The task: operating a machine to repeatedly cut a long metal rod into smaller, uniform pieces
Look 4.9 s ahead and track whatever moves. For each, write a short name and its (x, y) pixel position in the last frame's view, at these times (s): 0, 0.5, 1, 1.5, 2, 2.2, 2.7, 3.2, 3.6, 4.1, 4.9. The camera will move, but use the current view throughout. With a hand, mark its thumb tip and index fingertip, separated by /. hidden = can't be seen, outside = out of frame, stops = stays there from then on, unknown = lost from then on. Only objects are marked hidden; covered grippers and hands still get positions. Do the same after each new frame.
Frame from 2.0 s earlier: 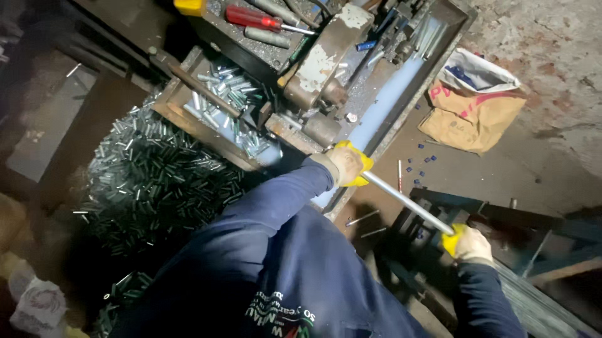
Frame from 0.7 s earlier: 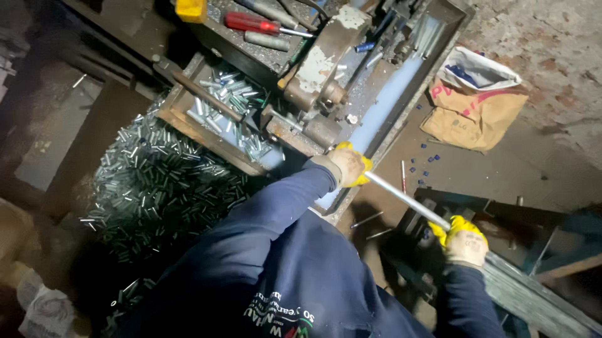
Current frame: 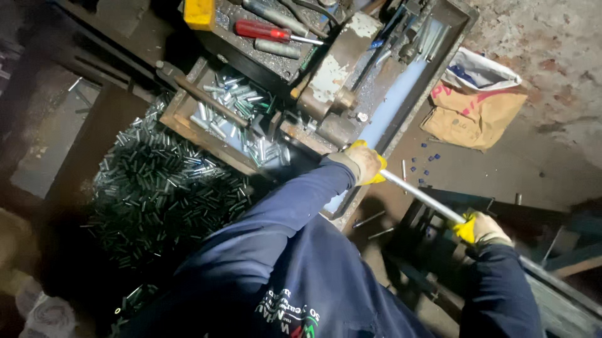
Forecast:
long silver metal rod: (435, 204) (433, 217) (434, 212) (430, 203) (429, 217) (432, 214) (433, 202) (432, 219) (432, 210) (429, 204) (434, 207)
left hand: (383, 178)/(375, 172) (375, 189)/(365, 177) (379, 183)/(372, 175) (380, 178)/(374, 172) (373, 188)/(366, 178) (376, 183)/(369, 175) (384, 177)/(378, 168) (376, 182)/(368, 175) (377, 184)/(374, 178) (382, 177)/(375, 169) (384, 182)/(377, 173)
right hand: (457, 231)/(462, 224) (463, 238)/(471, 231) (453, 233)/(464, 228) (454, 231)/(466, 217) (438, 234)/(448, 240) (450, 234)/(456, 234) (456, 234)/(463, 229) (450, 230)/(455, 231) (452, 234)/(461, 229) (452, 226)/(461, 214) (454, 229)/(463, 229)

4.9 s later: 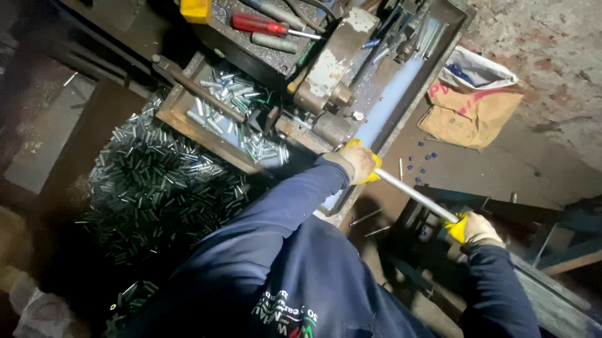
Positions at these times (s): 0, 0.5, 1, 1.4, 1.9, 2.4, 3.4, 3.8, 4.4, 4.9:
right hand: (449, 226)/(458, 225) (460, 229)/(466, 214) (442, 224)/(447, 227) (446, 229)/(455, 225) (440, 225)/(458, 217) (441, 231)/(450, 234) (440, 230)/(447, 227) (446, 225)/(451, 225) (441, 228)/(455, 218) (440, 229)/(447, 229)

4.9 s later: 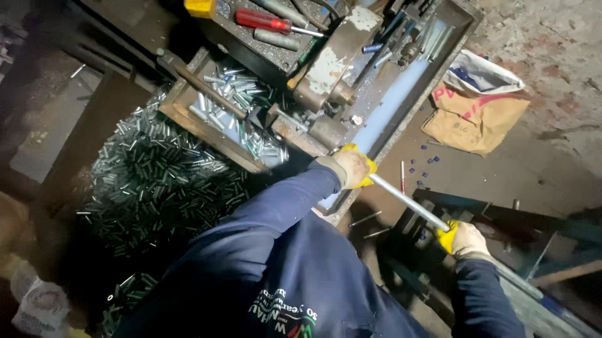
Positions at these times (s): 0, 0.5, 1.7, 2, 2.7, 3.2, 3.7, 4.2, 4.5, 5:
long silver metal rod: (423, 212) (431, 197) (426, 207) stops
right hand: (437, 233)/(444, 233) (445, 226)/(451, 226) (444, 229)/(456, 223) (436, 226)/(456, 219) (447, 227)/(450, 225) (458, 235)/(467, 228) (440, 227)/(445, 228) (444, 228)/(451, 221) (435, 225)/(454, 220) (443, 227)/(447, 229)

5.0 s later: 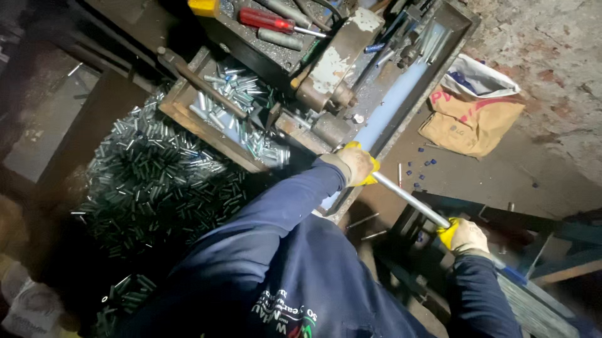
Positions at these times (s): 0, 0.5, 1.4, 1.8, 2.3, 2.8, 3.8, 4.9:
right hand: (441, 228)/(444, 229) (443, 227)/(452, 219) (442, 230)/(446, 230) (442, 224)/(449, 221) (433, 235)/(437, 235) (444, 221)/(448, 220) (440, 225)/(443, 226) (431, 232)/(439, 233)

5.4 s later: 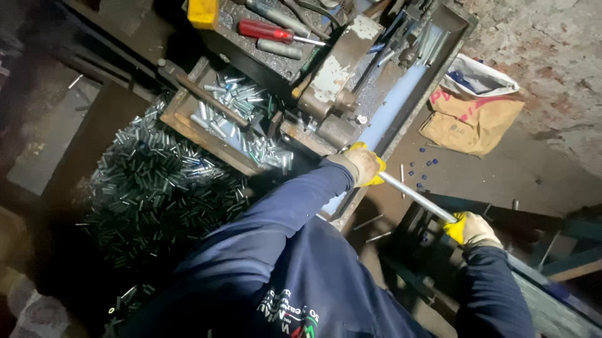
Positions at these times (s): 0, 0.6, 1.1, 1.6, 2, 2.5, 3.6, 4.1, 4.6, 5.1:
left hand: (384, 179)/(374, 170) (376, 186)/(371, 174) (378, 185)/(374, 178) (379, 178)/(372, 172) (374, 185)/(365, 177) (379, 175)/(372, 175) (377, 185)/(373, 178) (380, 182)/(374, 173) (375, 189)/(365, 177) (382, 178)/(373, 173)
right hand: (446, 224)/(450, 223) (435, 229)/(445, 226) (442, 229)/(450, 226) (435, 227)/(452, 215) (436, 231)/(441, 231) (445, 224)/(449, 223) (440, 226)/(446, 227) (441, 224)/(452, 212) (435, 234)/(439, 234) (447, 224)/(450, 222)

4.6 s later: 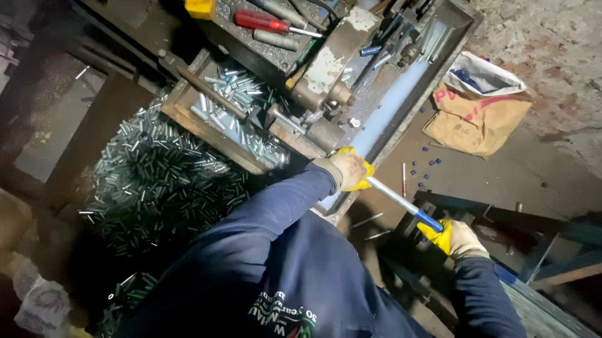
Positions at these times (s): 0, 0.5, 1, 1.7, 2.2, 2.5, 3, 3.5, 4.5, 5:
long silver metal rod: (420, 215) (428, 206) (423, 213) (426, 213) (427, 208) (425, 214) (429, 206) (428, 213) (427, 206) (424, 216)
left hand: (371, 186)/(362, 174) (379, 176)/(371, 171) (371, 186)/(365, 174) (374, 178)/(368, 176) (377, 177)/(368, 170) (373, 182)/(363, 174) (380, 172)/(371, 170) (373, 186)/(366, 174) (374, 169)/(372, 169) (371, 180)/(364, 175)
right hand: (430, 234)/(435, 234) (444, 225)/(448, 223) (451, 244)/(459, 239) (444, 230)/(449, 230) (433, 223)/(453, 215) (432, 231)/(442, 233) (444, 228)/(450, 227) (450, 241)/(459, 237) (445, 223)/(448, 220) (434, 231)/(442, 227)

